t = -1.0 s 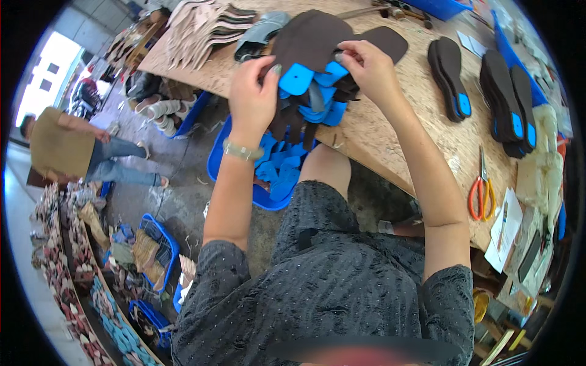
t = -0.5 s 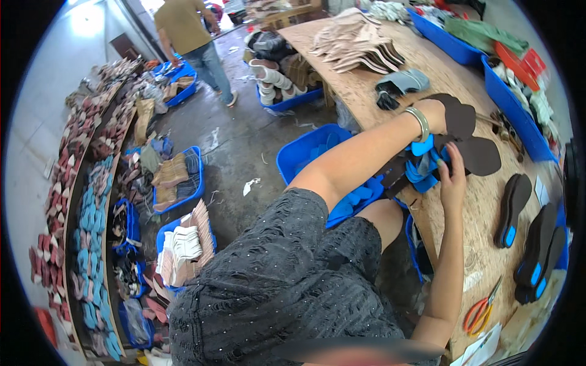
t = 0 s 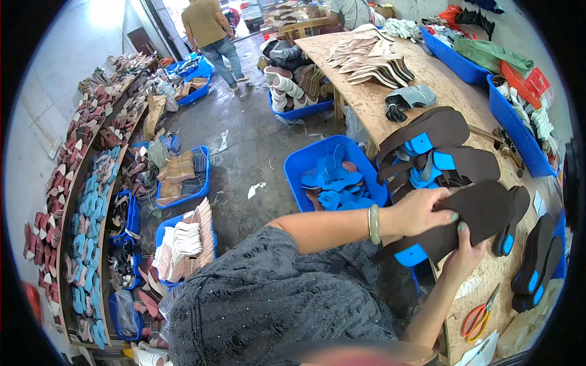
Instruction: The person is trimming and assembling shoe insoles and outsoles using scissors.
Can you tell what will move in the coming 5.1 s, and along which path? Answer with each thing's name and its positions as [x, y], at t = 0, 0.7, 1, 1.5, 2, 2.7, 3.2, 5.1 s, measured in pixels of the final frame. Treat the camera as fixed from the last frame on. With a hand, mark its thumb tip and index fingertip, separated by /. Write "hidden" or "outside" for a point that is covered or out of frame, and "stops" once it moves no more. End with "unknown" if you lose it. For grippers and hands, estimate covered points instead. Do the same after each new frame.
dark brown insole with blue heel pad and pink underside: [451, 226] [456, 255] [469, 266] [459, 266] [466, 256] [453, 219] [473, 268] [464, 269]
left hand: [453, 219]/[459, 201] [455, 250]/[459, 238] [452, 280]/[462, 263] [438, 290]/[451, 275] [457, 282]/[465, 272] [453, 232]/[458, 226] [464, 268]/[471, 265] [463, 281]/[465, 284]
right hand: [461, 224]/[474, 215] [466, 277]/[482, 268] [449, 278]/[460, 268] [454, 297]/[460, 282] [473, 286]/[485, 275] [425, 283]/[440, 270] [484, 272]/[480, 254] [482, 271]/[488, 261]

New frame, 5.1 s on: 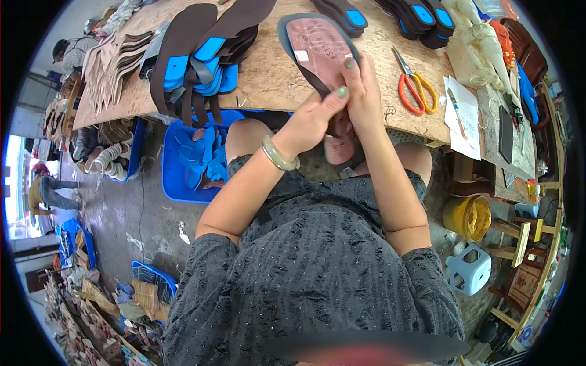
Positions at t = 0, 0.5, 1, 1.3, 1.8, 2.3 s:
dark brown insole with blue heel pad and pink underside: [330, 81] [318, 73] [315, 82] [312, 84] [301, 96] [324, 92]
left hand: [341, 89]/[354, 86] [321, 90]/[324, 85] [317, 109]/[304, 67] [314, 112]/[308, 69] [285, 81]/[325, 81] [303, 95]/[319, 94]
right hand: [345, 59]/[345, 46] [316, 89]/[329, 82] [315, 88]/[328, 91] [314, 88]/[325, 88] [348, 64]/[342, 56] [349, 88]/[349, 78]

